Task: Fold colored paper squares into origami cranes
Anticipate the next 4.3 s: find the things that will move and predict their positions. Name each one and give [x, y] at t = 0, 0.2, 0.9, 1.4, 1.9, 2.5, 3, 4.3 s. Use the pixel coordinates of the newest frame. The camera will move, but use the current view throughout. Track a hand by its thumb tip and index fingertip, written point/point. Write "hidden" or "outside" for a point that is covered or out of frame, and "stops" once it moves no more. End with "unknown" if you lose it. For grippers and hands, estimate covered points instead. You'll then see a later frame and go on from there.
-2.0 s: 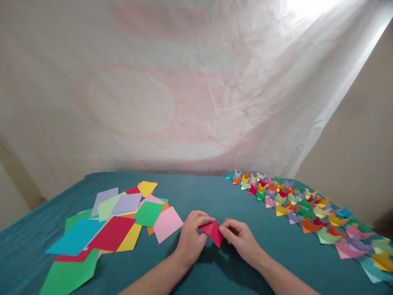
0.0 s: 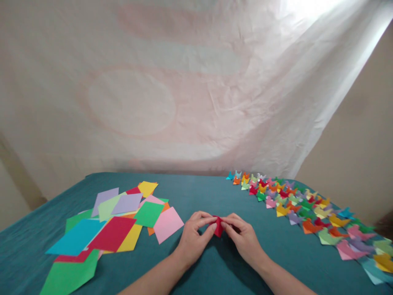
folded red origami paper: [218, 226] [218, 227] [217, 226] [218, 230] [218, 232] stops
left hand: [216, 226]/[221, 221] [216, 225]/[221, 221] [219, 229]/[218, 228] [215, 228]/[216, 230] [216, 228]/[215, 229] [214, 227]/[215, 223] [217, 225]/[219, 223] [218, 228]/[223, 226]
right hand: [223, 223]/[218, 223] [223, 224]/[217, 223] [223, 227]/[216, 224] [222, 229]/[216, 228] [222, 227]/[219, 233] [221, 226]/[220, 235] [222, 223]/[225, 230] [228, 236]/[218, 232]

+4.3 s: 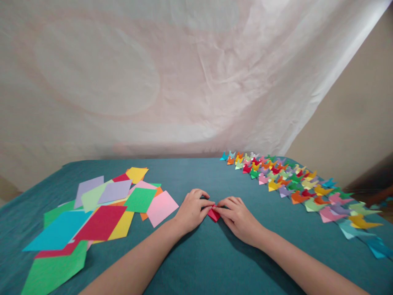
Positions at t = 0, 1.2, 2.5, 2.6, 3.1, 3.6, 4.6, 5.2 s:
left hand: [212, 207]/[216, 206] [211, 209]/[217, 206] [212, 219]/[219, 211] [213, 221]/[219, 213] [212, 229]/[214, 219] [211, 226]/[216, 220] [220, 224]/[217, 213] [217, 217]/[223, 211]
right hand: [222, 214]/[212, 212] [221, 220]/[211, 215] [236, 231]/[213, 227] [235, 231]/[213, 227] [238, 232]/[213, 227] [238, 214]/[219, 212] [232, 211]/[219, 206] [227, 214]/[220, 210]

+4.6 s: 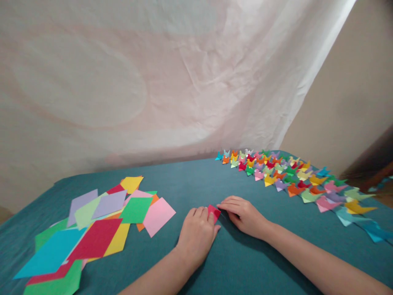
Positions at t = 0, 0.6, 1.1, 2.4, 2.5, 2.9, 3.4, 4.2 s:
left hand: [219, 227]/[214, 216] [214, 220]/[220, 213] [212, 219]/[215, 218] [210, 236]/[214, 222] [212, 240]/[214, 221] [213, 242]/[214, 221] stops
right hand: [229, 212]/[216, 208] [224, 215]/[217, 212] [221, 215]/[218, 218] [217, 211]/[217, 215] [217, 211]/[217, 214] [217, 211]/[217, 214] [217, 210]/[217, 214] [217, 210]/[217, 206]

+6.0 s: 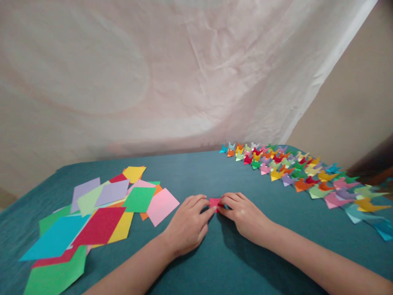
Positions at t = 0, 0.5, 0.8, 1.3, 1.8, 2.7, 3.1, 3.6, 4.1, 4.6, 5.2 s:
folded red origami paper: [215, 204] [216, 205] [216, 205] [216, 205] [216, 206] [215, 210] [216, 211] [217, 212] [219, 210] [220, 209] [218, 212]
left hand: [207, 220]/[218, 211] [213, 223]/[218, 213] [213, 223]/[219, 212] [212, 224]/[217, 208] [210, 220]/[216, 202] [209, 218]/[216, 209] [211, 219]/[216, 214] [216, 225]/[219, 217] [217, 221]/[221, 220] [218, 218]/[222, 219] [217, 220]/[220, 217]
right hand: [224, 213]/[218, 213] [227, 210]/[221, 210] [228, 209]/[222, 210] [231, 210]/[221, 209] [230, 213]/[219, 208] [221, 217]/[214, 208] [224, 216]/[213, 214] [221, 210]/[212, 210] stops

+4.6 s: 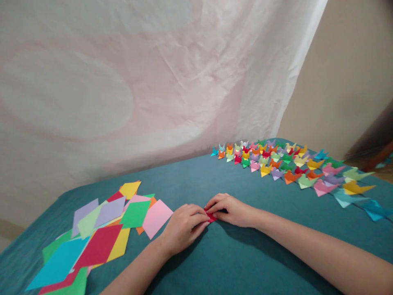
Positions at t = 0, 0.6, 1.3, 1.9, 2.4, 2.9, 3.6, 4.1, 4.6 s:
left hand: [207, 223]/[213, 223] [207, 226]/[210, 221] [208, 224]/[212, 221] [206, 216]/[208, 219] [205, 215]/[207, 218] [205, 215]/[207, 218] [221, 248]/[212, 219] [223, 252]/[214, 219] [222, 253]/[214, 219]
right hand: [213, 216]/[205, 218] [214, 215]/[205, 218] [213, 216]/[205, 218] [213, 215]/[204, 218] [216, 217]/[207, 220] [212, 219]/[207, 219] [212, 217]/[207, 218] [221, 213]/[207, 214] [224, 218]/[211, 221]

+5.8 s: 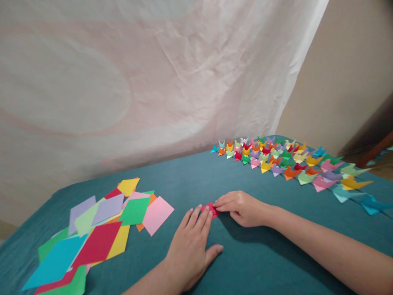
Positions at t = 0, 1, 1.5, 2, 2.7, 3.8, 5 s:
left hand: [224, 249]/[215, 215] [224, 250]/[216, 214] [221, 248]/[216, 214] [213, 242]/[215, 215] [209, 239]/[211, 218] [206, 210]/[210, 203] [207, 211]/[205, 213]
right hand: [230, 212]/[214, 215] [225, 222]/[215, 217] [225, 222]/[214, 217] [224, 221]/[212, 217] [223, 222]/[211, 218] [225, 219]/[211, 217] [226, 220]/[210, 217]

